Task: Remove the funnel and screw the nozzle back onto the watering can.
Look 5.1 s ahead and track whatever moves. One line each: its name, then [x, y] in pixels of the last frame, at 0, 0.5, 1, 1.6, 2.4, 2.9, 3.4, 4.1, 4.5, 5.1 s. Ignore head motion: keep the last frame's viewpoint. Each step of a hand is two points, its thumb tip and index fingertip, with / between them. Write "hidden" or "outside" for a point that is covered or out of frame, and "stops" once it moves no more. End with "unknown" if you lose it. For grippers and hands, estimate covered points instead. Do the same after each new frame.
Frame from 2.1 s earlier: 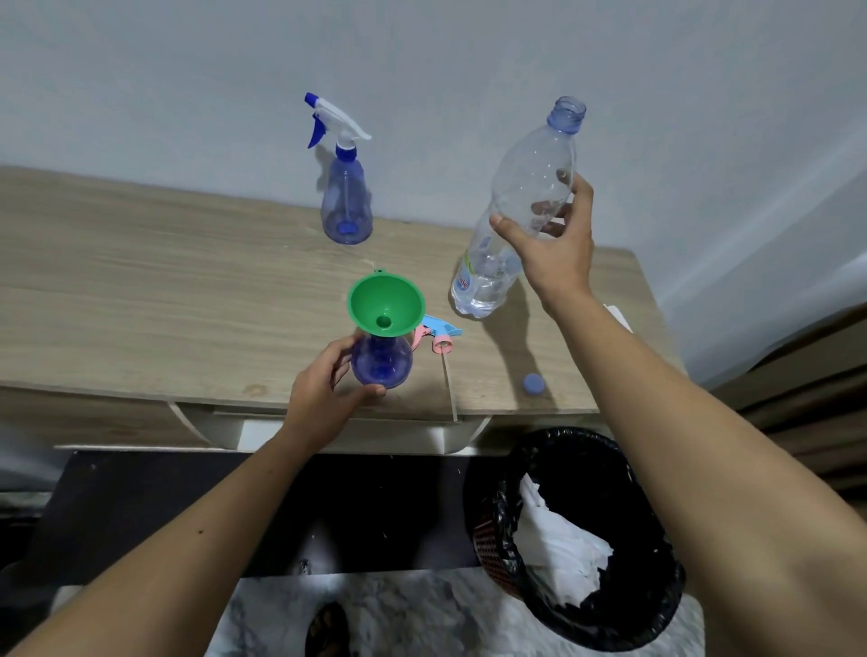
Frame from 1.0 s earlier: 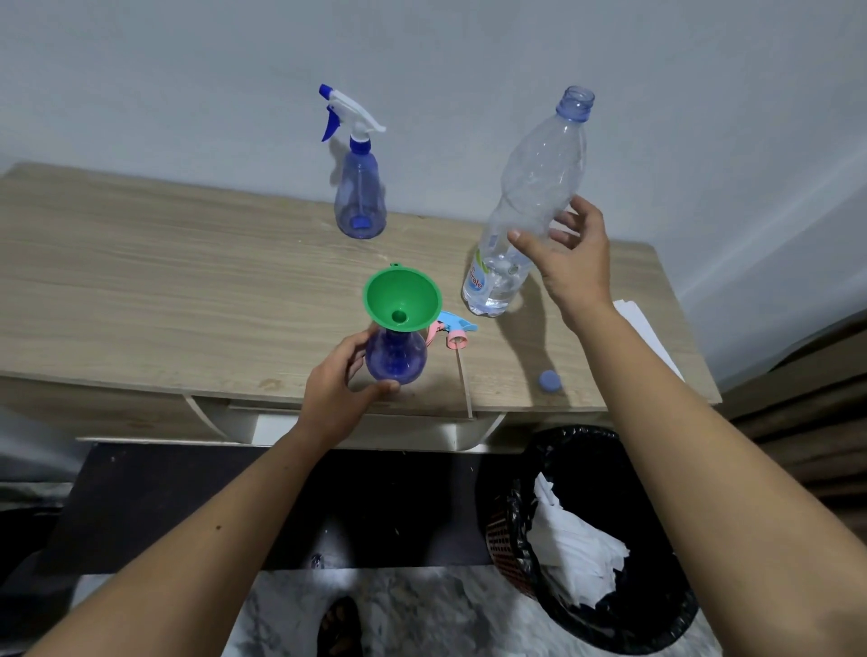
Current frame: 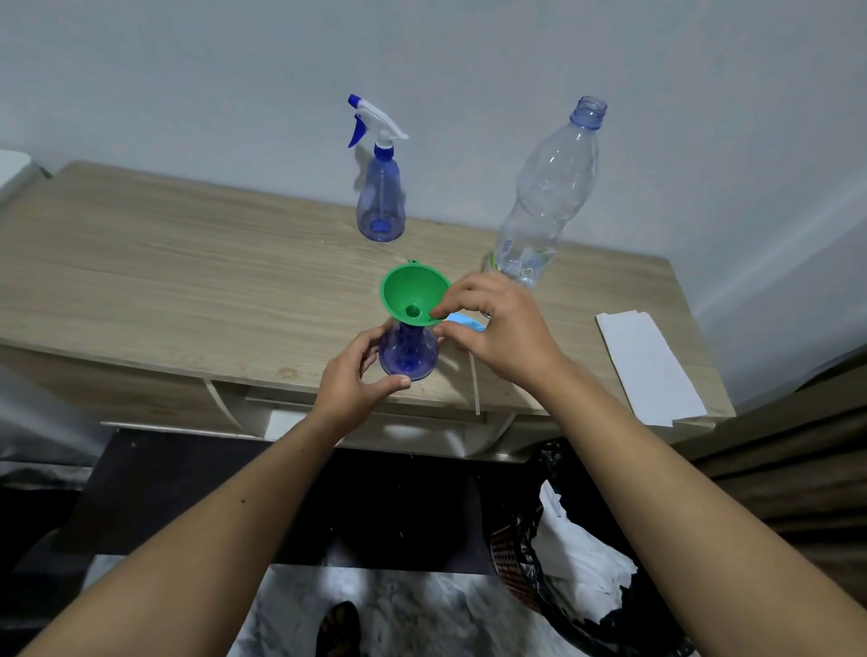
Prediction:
green plastic funnel: [415, 295] [438, 246] [428, 267] [423, 275] stops
light blue and pink spray nozzle: [465, 322] [465, 322] [465, 322] [465, 322] [458, 321] [460, 313] [461, 216] [431, 204] [413, 283] [413, 293]
right hand: [437, 326]/[438, 315] [466, 265]/[468, 258] [451, 283]/[453, 277] [443, 298]/[446, 287] [452, 332]/[475, 327] [465, 329]/[483, 313] [457, 252]/[476, 235] [430, 246]/[444, 219] [413, 310]/[422, 287] [417, 322]/[422, 299]

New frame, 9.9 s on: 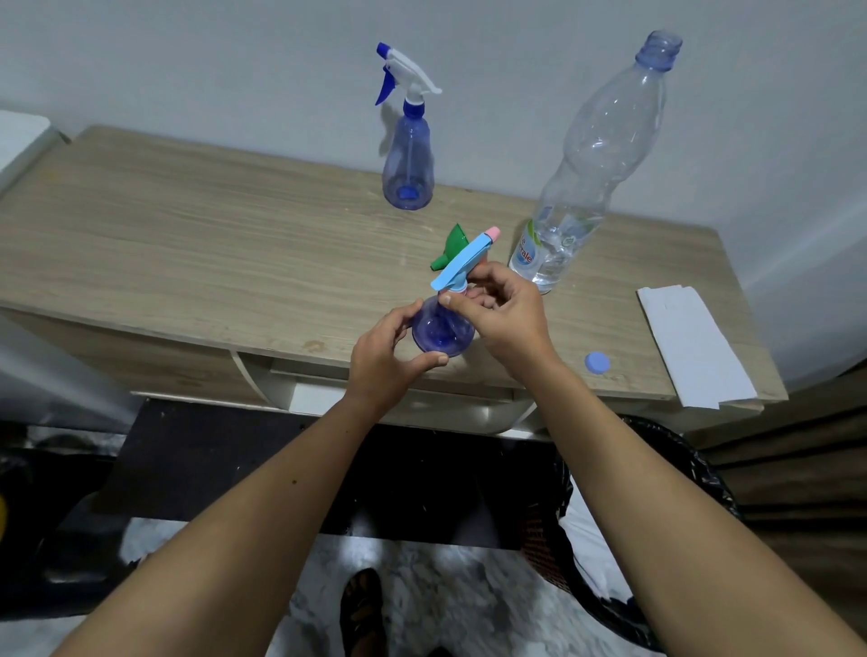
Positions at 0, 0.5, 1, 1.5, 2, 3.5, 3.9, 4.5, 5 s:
light blue and pink spray nozzle: [463, 263] [471, 264] [464, 267] [453, 262] [417, 258] [392, 271] [411, 253] [362, 161] [320, 100]
small round dark blue spray bottle: [442, 326] [443, 327] [434, 328] [427, 327] [428, 364] [423, 373] [435, 357] [375, 264] [336, 193]
left hand: [451, 360]/[420, 308] [452, 367]/[408, 303] [343, 302]/[313, 262] [341, 306]/[313, 266] [342, 307]/[313, 266] [342, 307]/[314, 267] [343, 307]/[315, 268] [385, 291]/[361, 239] [359, 216]/[323, 171]
right hand: [445, 298]/[458, 281] [457, 302]/[477, 288] [424, 303]/[494, 268] [432, 288]/[466, 260] [415, 278]/[418, 281] [392, 284]/[392, 308] [408, 283]/[417, 267] [378, 197]/[376, 185] [338, 124]/[339, 119]

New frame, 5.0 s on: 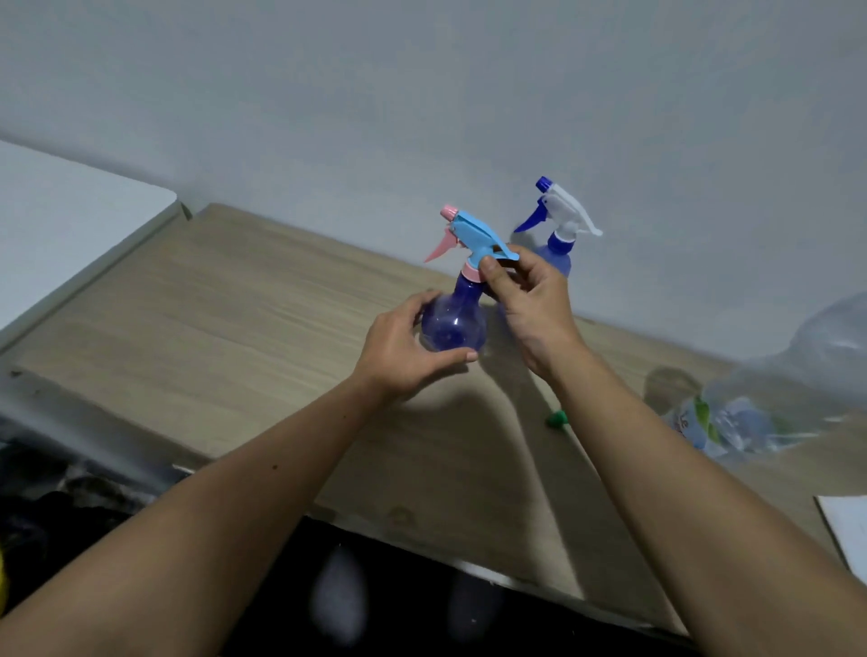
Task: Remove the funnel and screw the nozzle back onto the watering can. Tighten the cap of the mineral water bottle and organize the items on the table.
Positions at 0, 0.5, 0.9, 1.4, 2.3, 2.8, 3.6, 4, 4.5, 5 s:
large clear plastic water bottle: [793, 390] [793, 390] [793, 390] [793, 390] [793, 390] [793, 390] [818, 380] [817, 387] [810, 381] [809, 382]
light blue and pink spray nozzle: [473, 237] [456, 219] stops
small round dark blue spray bottle: [454, 321] [447, 286] stops
light blue bottle cap: [788, 622] [788, 622] [788, 622] [788, 622] [788, 622] [794, 623] [853, 533] outside outside outside
left hand: [482, 360]/[443, 294] [469, 313]/[433, 265] [467, 310]/[436, 266] [471, 319]/[417, 257] [546, 463]/[512, 389] [859, 478]/[740, 332] [834, 442]/[772, 351] [850, 448]/[771, 357] [827, 440]/[767, 354] [831, 441]/[766, 354]
right hand: [483, 260]/[481, 252] [471, 243]/[470, 237] [468, 237]/[468, 229] [471, 271]/[484, 252] [612, 467]/[612, 446] [777, 630]/[808, 615] [843, 549]/outside outside outside outside

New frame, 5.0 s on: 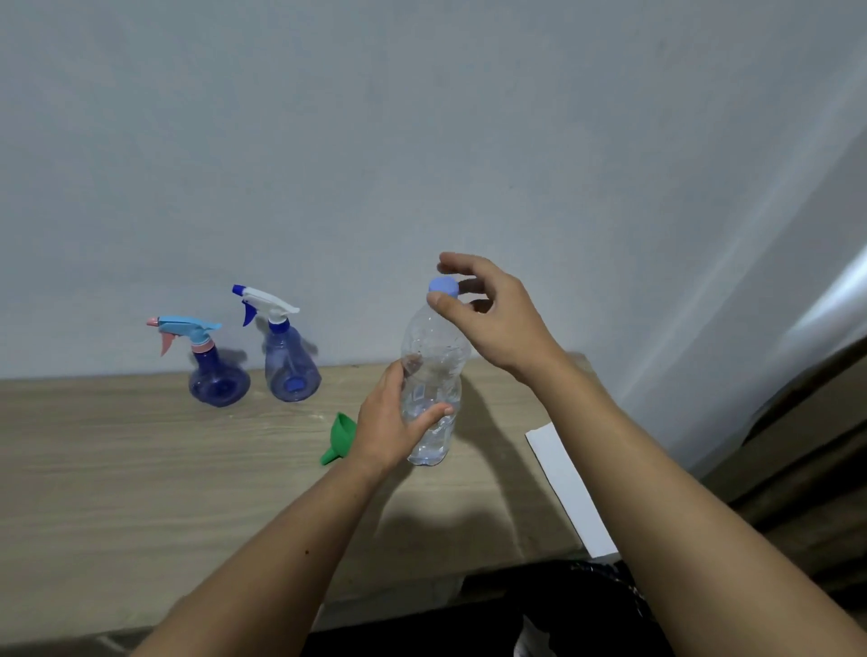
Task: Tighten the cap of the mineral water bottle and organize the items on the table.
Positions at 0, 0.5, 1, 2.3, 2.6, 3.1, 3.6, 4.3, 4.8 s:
large clear plastic water bottle: [433, 371] [427, 375] [426, 377] [435, 375] [437, 371] [440, 368] [427, 353] [415, 303] [416, 293]
green plastic funnel: [340, 438] [340, 438] [340, 438] [340, 438] [343, 441] [347, 439] [347, 404] [365, 376] [366, 377]
light blue bottle cap: [443, 287] [436, 289] [430, 297] [442, 294] [446, 293] [447, 292] [426, 274] [413, 227] [419, 228]
left hand: [452, 404]/[416, 360] [450, 408]/[414, 367] [449, 412]/[412, 368] [394, 440]/[357, 380] [365, 467]/[330, 409] [357, 460]/[332, 420] [358, 425]/[340, 386] [368, 394]/[358, 354] [370, 392]/[357, 363]
right hand: [431, 296]/[440, 266] [425, 296]/[423, 284] [424, 300]/[419, 290] [417, 377]/[473, 322] [415, 423]/[465, 375] [408, 423]/[462, 380] [401, 405]/[449, 364] [393, 347]/[434, 314] [393, 342]/[433, 309]

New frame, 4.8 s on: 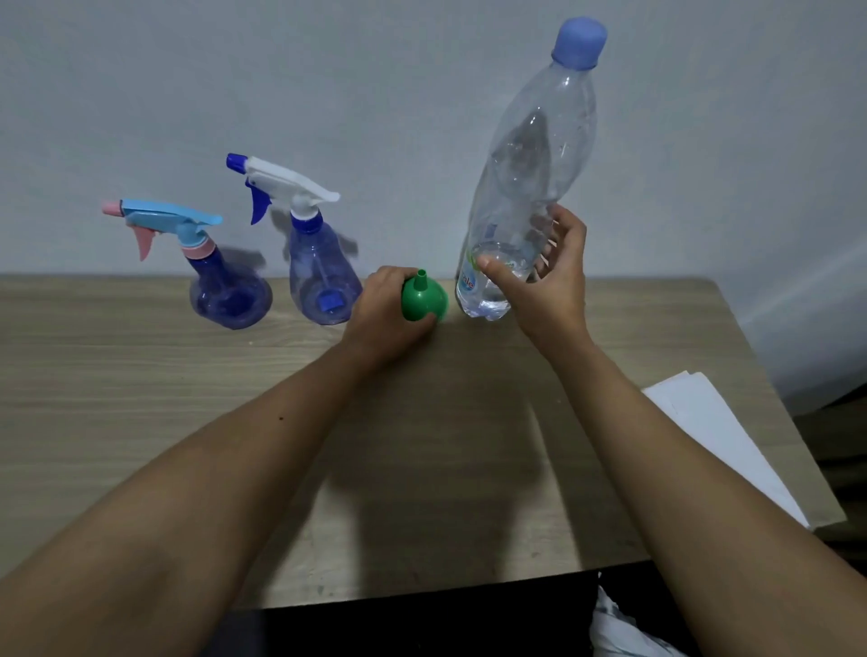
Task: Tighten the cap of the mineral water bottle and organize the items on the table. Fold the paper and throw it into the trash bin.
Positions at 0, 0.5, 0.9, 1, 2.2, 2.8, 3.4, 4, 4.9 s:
white paper towel: [725, 440] [725, 440] [725, 440] [725, 440] [742, 468] [735, 467] [574, 453] [393, 497] [384, 498]
left hand: [430, 320]/[413, 278] [435, 325]/[402, 271] [450, 362]/[429, 329] [480, 375]/[465, 342] [685, 450]/[677, 447] [657, 385]/[664, 388] [506, 369]/[518, 372] [296, 446]/[308, 440] [363, 537]/[347, 466]
right hand: [479, 261]/[542, 209] [491, 275]/[551, 219] [538, 343]/[592, 310] [573, 374]/[624, 345] [750, 542]/[753, 541] [849, 531]/[845, 532] [700, 460]/[700, 461] [480, 454]/[475, 455] [401, 540]/[415, 463]

